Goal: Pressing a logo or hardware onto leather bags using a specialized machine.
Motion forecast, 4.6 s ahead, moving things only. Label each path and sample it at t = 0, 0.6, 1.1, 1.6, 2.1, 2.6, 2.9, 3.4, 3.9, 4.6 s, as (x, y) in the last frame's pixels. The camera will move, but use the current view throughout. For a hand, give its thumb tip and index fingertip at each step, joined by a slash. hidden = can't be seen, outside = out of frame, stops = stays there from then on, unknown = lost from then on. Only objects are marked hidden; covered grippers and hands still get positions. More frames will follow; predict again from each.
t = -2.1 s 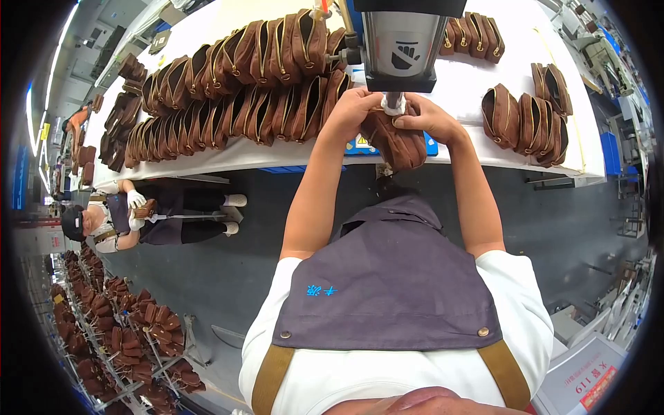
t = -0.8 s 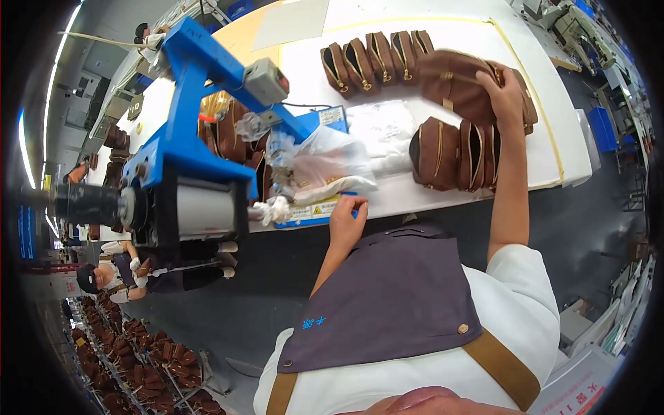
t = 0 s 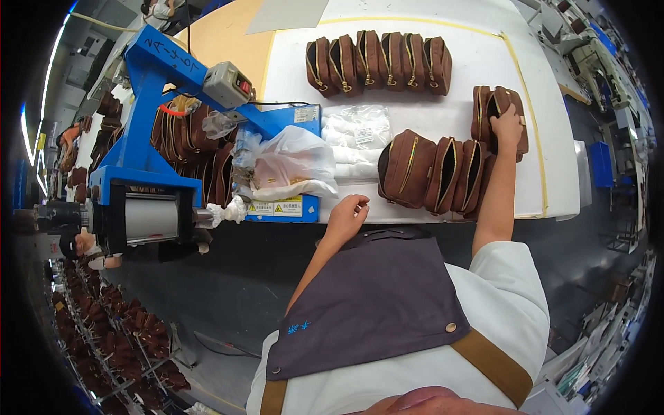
brown leather zip pouch: (503, 112) (396, 207) (262, 252) (238, 270) (237, 262) (241, 253) (241, 247) (241, 240) (238, 241) (235, 250)
left hand: (366, 208)/(365, 201) (344, 234)/(358, 218) (247, 267)/(239, 270) (238, 284)/(232, 269) (235, 278)/(234, 264) (247, 263)/(241, 255) (247, 257)/(242, 251) (246, 250)/(240, 243) (245, 254)/(237, 246) (233, 240)/(232, 240)
right hand: (497, 112)/(512, 103) (408, 190)/(390, 175) (298, 173)/(298, 167) (298, 166)/(290, 155) (299, 159)/(303, 148) outside outside outside outside (290, 221)/(291, 217)

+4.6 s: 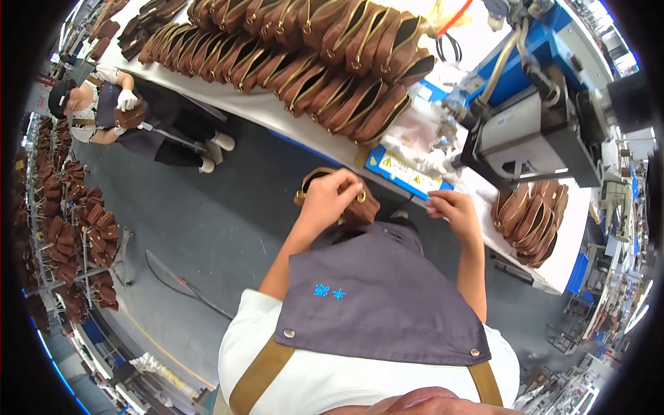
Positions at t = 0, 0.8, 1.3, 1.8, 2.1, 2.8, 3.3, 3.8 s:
brown leather zip pouch: (342, 197) (327, 168) (387, 225) (426, 214) (428, 199) (425, 185) (425, 192) (528, 207)
left hand: (360, 187)/(354, 185) (373, 187)/(378, 173) (401, 214)/(399, 207) (433, 191)/(430, 184) (431, 165)/(428, 168) (434, 146)/(435, 149) (428, 152)/(428, 155) (415, 199)/(414, 197)
right hand: (434, 199)/(428, 194) (382, 180)/(386, 177) (399, 215)/(400, 187) (427, 211)/(439, 200) (428, 195)/(436, 181) (430, 180)/(428, 159) (423, 197)/(444, 161) (537, 206)/(546, 191)

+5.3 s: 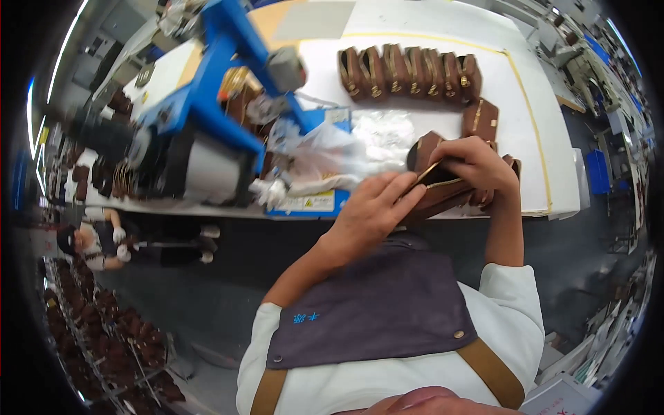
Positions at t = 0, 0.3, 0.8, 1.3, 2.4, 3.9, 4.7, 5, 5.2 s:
brown leather zip pouch: (441, 191) (374, 238) (318, 237) (284, 254) (284, 245) (273, 246) (275, 233) (265, 229) (257, 233)
left hand: (395, 203)/(414, 181) (340, 269)/(343, 259) (315, 274)/(304, 266) (258, 251)/(257, 257) (251, 238)/(251, 238) (251, 242)/(250, 239) (265, 237)/(262, 231) (277, 235)/(267, 223) (274, 236)/(264, 225)
right hand: (452, 157)/(442, 151) (351, 223)/(343, 226) (331, 170)/(330, 167) (345, 165)/(342, 156) outside outside (331, 210)/(328, 204) (283, 231)/(281, 223) (280, 231)/(278, 223)

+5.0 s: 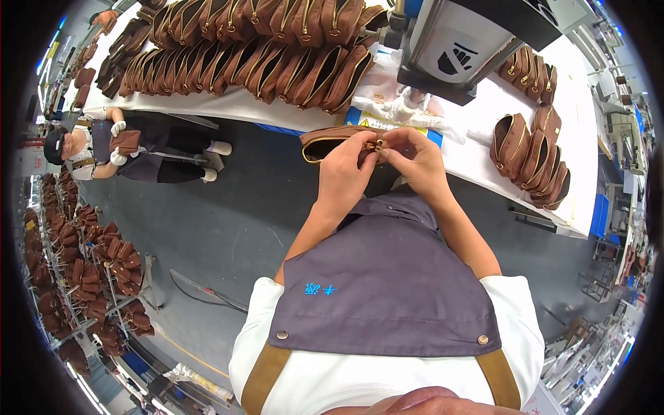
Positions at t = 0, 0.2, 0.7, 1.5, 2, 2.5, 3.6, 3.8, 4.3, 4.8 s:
brown leather zip pouch: (342, 144) (329, 148) (409, 196) (408, 137) (401, 136) (441, 161) (566, 117) (560, 117) (556, 94) (561, 101)
brown leather zip pouch: (547, 122) (547, 122) (547, 122) (547, 122) (547, 122) (547, 122) (543, 134) (546, 136) (573, 92) (543, 107)
left hand: (375, 154)/(371, 135) (371, 154)/(367, 137) (407, 172)/(405, 166) (397, 95)/(397, 97) (391, 93)/(398, 96) (424, 151)/(424, 149) (533, 137)/(522, 132) (540, 142)/(533, 138) (549, 93)/(545, 85) (509, 87)/(501, 81)
right hand: (387, 150)/(385, 141) (379, 150)/(379, 140) (406, 185)/(394, 156) (408, 121)/(404, 99) (402, 123)/(400, 106) (438, 162)/(437, 134) (568, 126)/(572, 131) (566, 133)/(569, 135) (542, 105)/(551, 99) (551, 131)/(556, 96)

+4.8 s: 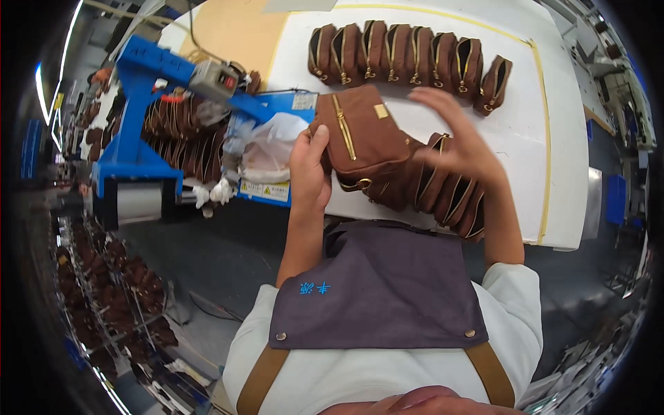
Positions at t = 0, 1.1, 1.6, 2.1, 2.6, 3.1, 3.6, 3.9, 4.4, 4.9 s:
brown leather zip pouch: (363, 135) (236, 244) (214, 237) (212, 244) (205, 230) (198, 228) (206, 234) (210, 230) (228, 240) (224, 239)
left hand: (320, 127)/(326, 118) (247, 231)/(256, 232) (228, 224)/(234, 227) (231, 227)/(224, 231) (238, 229)/(231, 221) (225, 216)/(221, 211) (221, 214)/(223, 213) (225, 211)/(227, 210) (240, 225)/(242, 223) (238, 225)/(240, 223)
right hand: (425, 149)/(421, 97) (294, 205)/(294, 195) (316, 155)/(320, 152) (278, 80)/(281, 68) outside outside (203, 5)/outside (333, 99)/(338, 93) (324, 158)/(322, 155) (326, 151)/(326, 151)

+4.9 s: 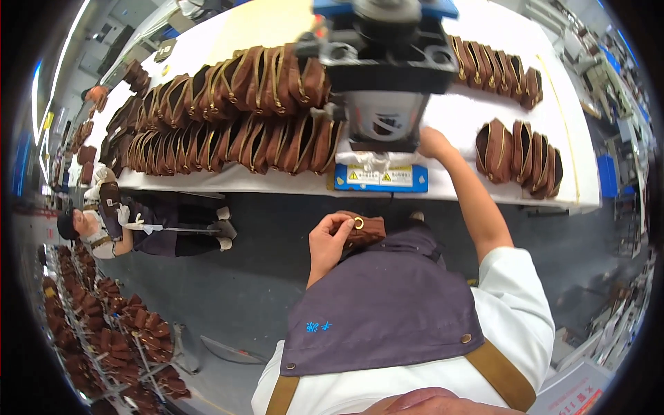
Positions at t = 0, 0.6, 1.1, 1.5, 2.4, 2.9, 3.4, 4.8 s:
brown leather zip pouch: (359, 230) (341, 207) (332, 194) (331, 197) (348, 221) (337, 210) (339, 205) (339, 202)
left hand: (350, 220)/(350, 219) (341, 198)/(340, 197) (330, 180)/(328, 179) (328, 182)/(327, 182) (343, 208)/(340, 207) (331, 198)/(329, 197) (329, 196)/(327, 195) (329, 193)/(327, 192)
right hand: (421, 143)/(418, 144) outside outside outside outside outside outside outside

